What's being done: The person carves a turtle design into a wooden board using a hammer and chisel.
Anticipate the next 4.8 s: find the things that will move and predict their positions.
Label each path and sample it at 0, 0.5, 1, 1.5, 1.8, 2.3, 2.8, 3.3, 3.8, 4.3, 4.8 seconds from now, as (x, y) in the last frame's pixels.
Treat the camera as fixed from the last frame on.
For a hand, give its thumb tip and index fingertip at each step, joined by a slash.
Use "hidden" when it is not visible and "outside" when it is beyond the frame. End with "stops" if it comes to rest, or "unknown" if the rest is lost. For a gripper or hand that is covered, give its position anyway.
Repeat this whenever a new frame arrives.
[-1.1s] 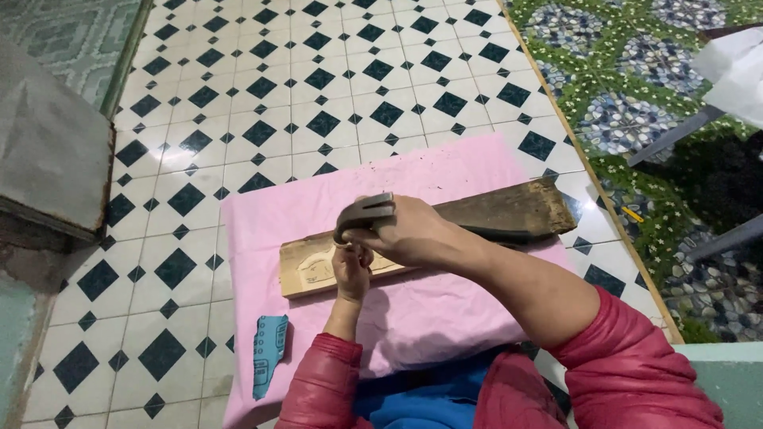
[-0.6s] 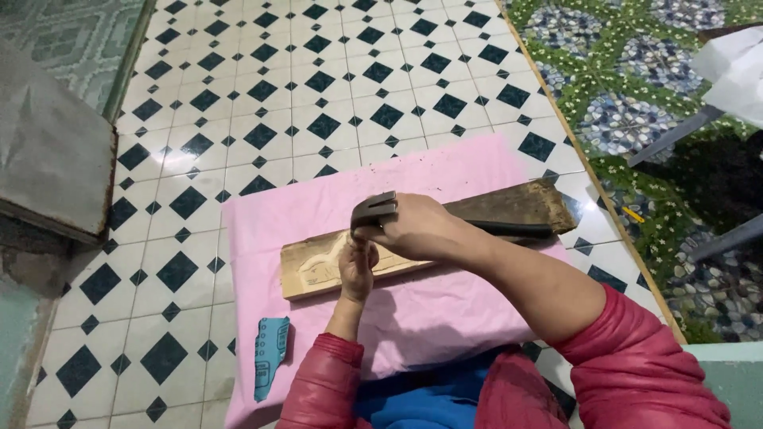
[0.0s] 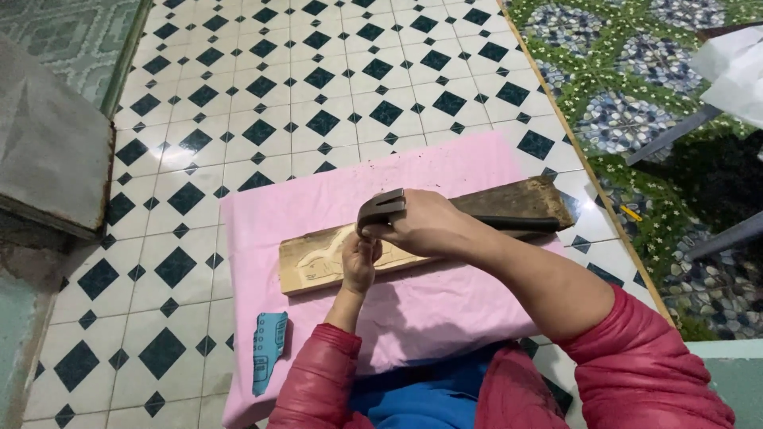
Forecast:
claw hammer with black grip: (447, 219) (446, 221) (469, 297) (482, 310) (459, 312) (477, 313) stops
wooden-handled chisel: (365, 241) (367, 244) (335, 243) (329, 354) (322, 366) (360, 341) stops
left hand: (361, 241)/(371, 251) (363, 247)/(374, 255) (347, 218)/(341, 223) (359, 334)/(356, 331) (367, 345)/(365, 328) (240, 291)/(234, 287) (119, 356)/(121, 353) (205, 264)/(194, 259) (168, 303)/(155, 300) (185, 332)/(166, 317) (98, 410)/outside
right hand: (359, 229)/(384, 229) (356, 218)/(372, 213) (410, 273)/(416, 260) (439, 308)/(426, 298) (441, 303)/(437, 290) outside outside (204, 365)/(202, 334) outside/(182, 405) outside outside

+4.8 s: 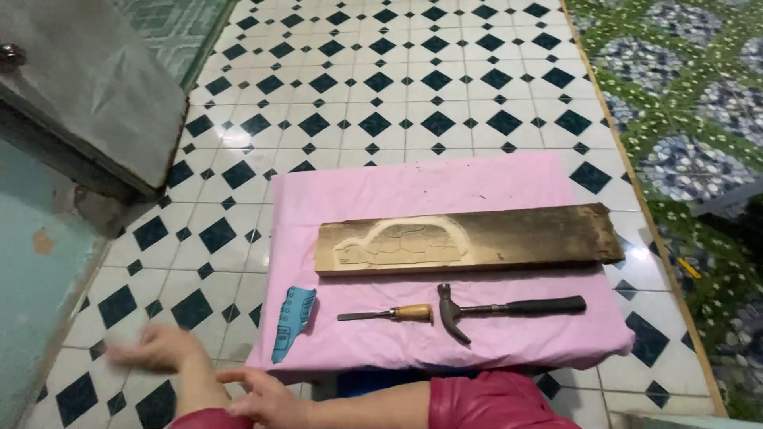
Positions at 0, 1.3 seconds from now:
blue printed sandpaper piece: (293, 321) (294, 300)
left hand: (149, 330)/(129, 344) (310, 306)/(305, 295)
right hand: (235, 402)/(219, 377) (461, 299)/(456, 268)

